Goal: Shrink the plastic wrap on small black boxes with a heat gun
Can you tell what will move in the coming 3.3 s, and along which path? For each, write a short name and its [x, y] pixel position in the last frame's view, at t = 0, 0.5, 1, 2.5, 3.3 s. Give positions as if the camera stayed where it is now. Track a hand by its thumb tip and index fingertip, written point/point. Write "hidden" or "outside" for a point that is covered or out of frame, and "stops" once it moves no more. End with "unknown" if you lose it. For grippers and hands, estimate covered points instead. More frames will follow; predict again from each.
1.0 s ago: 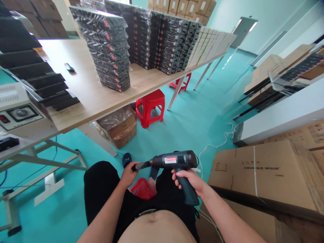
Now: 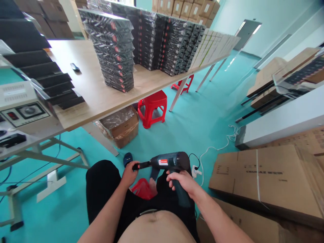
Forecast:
dark teal heat gun: [173, 164] [165, 168] [169, 163] [178, 161] [166, 163]
small black wrapped box: [142, 165] [138, 167] [143, 166] [140, 163] [133, 170]
left hand: [136, 170]/[140, 163] [135, 171]/[140, 163] [135, 171]/[139, 163] [135, 168]/[136, 160] [127, 167]/[128, 164]

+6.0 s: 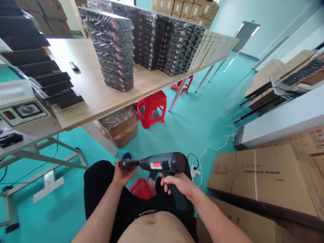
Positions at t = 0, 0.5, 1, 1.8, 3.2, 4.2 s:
dark teal heat gun: [167, 165] [165, 167] [167, 162] [176, 170] [172, 162] [167, 163]
small black wrapped box: [130, 163] [128, 163] [130, 162] [124, 167] [131, 165] [136, 166]
left hand: [121, 159]/[129, 160] [122, 159]/[129, 159] [122, 159]/[128, 160] [123, 163]/[129, 159] [123, 159]/[129, 160] [135, 169]/[134, 161]
right hand: [163, 180]/[159, 178] [164, 182]/[160, 179] [164, 174]/[160, 172] [179, 187]/[171, 184] [171, 176]/[166, 175] [166, 177]/[161, 174]

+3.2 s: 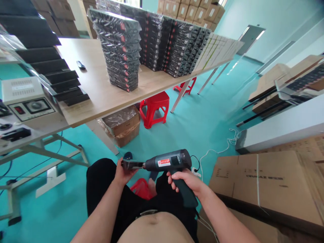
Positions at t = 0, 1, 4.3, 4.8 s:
dark teal heat gun: [173, 163] [168, 163] hidden [192, 165]
small black wrapped box: [132, 165] [137, 166] [98, 92] [98, 92]
small black wrapped box: hidden hidden [142, 144] [145, 158]
left hand: [124, 158]/[130, 160] [136, 169]/[136, 161] [140, 144]/[139, 142] unknown

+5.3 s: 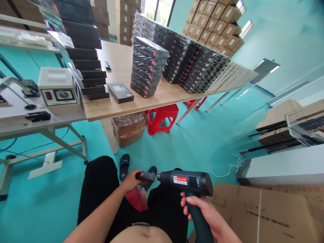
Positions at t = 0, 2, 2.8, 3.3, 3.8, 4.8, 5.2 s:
dark teal heat gun: [190, 184] [184, 193] [176, 199] [170, 185] [169, 178] [164, 179] [171, 173]
small black wrapped box: [146, 178] [134, 172] [136, 178] [135, 176] [134, 173] [132, 168] [136, 173]
left hand: [145, 182]/[144, 176] [134, 164]/[137, 167] [141, 168]/[138, 166] unknown
right hand: [187, 197]/[182, 195] [187, 209]/[177, 205] [177, 219]/[169, 214] [168, 201]/[163, 198] [170, 194]/[165, 192] [163, 193]/[159, 190] [167, 187]/[163, 183]

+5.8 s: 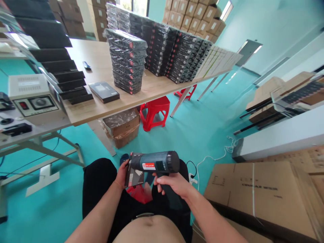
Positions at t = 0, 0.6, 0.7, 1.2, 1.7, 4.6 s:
dark teal heat gun: [159, 165] [181, 161] [181, 163] [174, 161] [160, 164] [166, 167]
small black wrapped box: [135, 171] [135, 169] [135, 169] [137, 171] [136, 171] [132, 163]
left hand: [132, 160]/[139, 162] [130, 160]/[137, 161] [130, 160]/[138, 161] [133, 161]/[140, 164] [133, 161]/[140, 163] [125, 159]/[130, 159]
right hand: [158, 178]/[154, 174] [177, 169]/[173, 167] [179, 169]/[174, 168] [172, 168]/[167, 168] [162, 179]/[158, 176] [163, 181]/[159, 179]

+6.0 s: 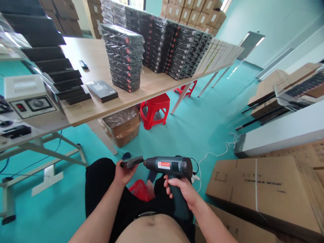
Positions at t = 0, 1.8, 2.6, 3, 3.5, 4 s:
dark teal heat gun: [173, 167] [175, 166] [173, 159] [169, 183] [169, 185] [181, 164]
small black wrapped box: [132, 162] [136, 171] [137, 173] [135, 170] [130, 166] [134, 165]
left hand: [124, 160]/[129, 158] [132, 167]/[133, 165] [133, 166]/[133, 166] [131, 165]/[131, 163] [126, 160]/[132, 160] [129, 158]/[140, 157]
right hand: [170, 180]/[166, 178] [173, 179]/[168, 176] [170, 170]/[165, 169] [172, 197]/[168, 195] [173, 200]/[167, 198] [179, 171]/[174, 169]

